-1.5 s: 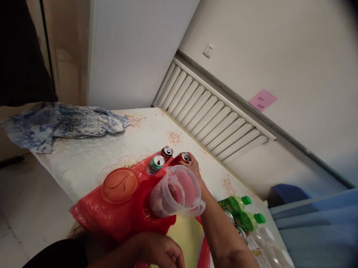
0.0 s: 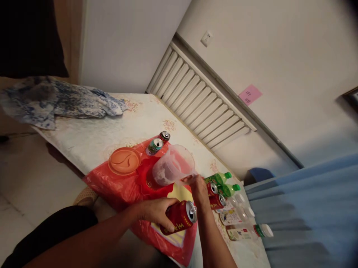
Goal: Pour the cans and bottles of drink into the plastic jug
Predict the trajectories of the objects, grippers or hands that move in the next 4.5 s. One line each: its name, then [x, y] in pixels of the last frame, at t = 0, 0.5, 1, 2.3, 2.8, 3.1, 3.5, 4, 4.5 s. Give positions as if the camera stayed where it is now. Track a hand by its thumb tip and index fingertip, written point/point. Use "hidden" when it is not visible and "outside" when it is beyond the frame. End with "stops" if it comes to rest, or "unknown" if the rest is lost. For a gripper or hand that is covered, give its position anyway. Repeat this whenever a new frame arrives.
red drink can with silver top: [180, 216] [176, 219] [173, 186] [169, 173] stops
clear plastic jug: [173, 166] [184, 158] [208, 163] hidden [205, 188] [204, 187] stops
left hand: [170, 234]/[181, 213] [166, 238]/[177, 216] [165, 201]/[173, 183] [165, 185]/[171, 170] stops
right hand: [198, 174]/[188, 181] [209, 158]/[209, 170] [236, 159]/[239, 170] unknown

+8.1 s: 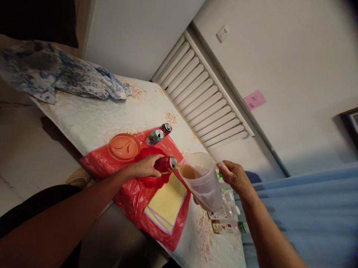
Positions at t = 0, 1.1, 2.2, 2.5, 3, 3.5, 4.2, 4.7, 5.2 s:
red drink can with silver top: [166, 164] [166, 164] [168, 193] [174, 195] [182, 202] [197, 211] [214, 211] [214, 209] [214, 207]
clear plastic jug: [202, 181] hidden [174, 157] [174, 158] [177, 156] stops
left hand: [160, 175]/[168, 160] [161, 174]/[168, 160] [153, 207]/[172, 187] [161, 210]/[178, 192] [172, 213]/[185, 196] [182, 209]/[187, 198] [179, 203]/[183, 197] [177, 202]/[181, 197] [176, 202]/[181, 198]

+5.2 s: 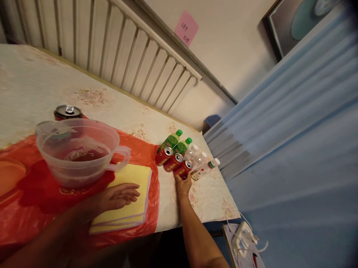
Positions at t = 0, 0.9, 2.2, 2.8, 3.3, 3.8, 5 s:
red drink can with silver top: [183, 169] [183, 169] [183, 169] [183, 168] [181, 171] [168, 179] [168, 179]
red drink can with black rim: [68, 115] [68, 115] [68, 115] [68, 115] [68, 115] [68, 115] [70, 123]
left hand: [126, 201]/[139, 188] [127, 201]/[139, 187] [128, 200]/[139, 188] [127, 201]/[139, 188] [126, 204]/[137, 191] [114, 213]/[125, 203] unknown
right hand: [177, 174]/[183, 169] [177, 173]/[183, 170] [178, 173]/[182, 171] [177, 174]/[182, 171] [177, 174]/[182, 171] [176, 186]/[180, 183] [78, 127]/[58, 117]

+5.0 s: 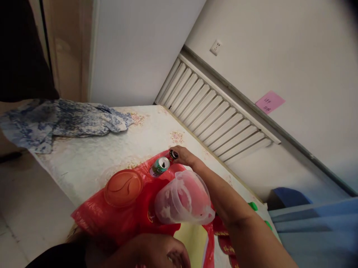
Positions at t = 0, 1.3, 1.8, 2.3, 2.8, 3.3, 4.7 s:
red drink can with black rim: [171, 156] outside outside [187, 265] [183, 267] [183, 240] [172, 201]
clear plastic jug: [182, 199] [182, 199] [182, 199] [182, 199] [182, 197] [218, 201] [222, 241]
right hand: [175, 161]/[169, 151] outside/[222, 255] outside/[207, 251] [224, 247]/[221, 227] [208, 204]/[206, 214] [252, 203]/[255, 219] [245, 216]/[263, 232]

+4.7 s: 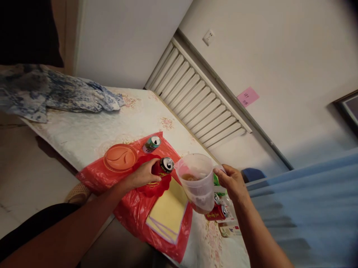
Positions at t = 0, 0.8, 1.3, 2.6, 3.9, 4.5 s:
right hand: [213, 168]/[223, 178] [208, 164]/[218, 173] stops

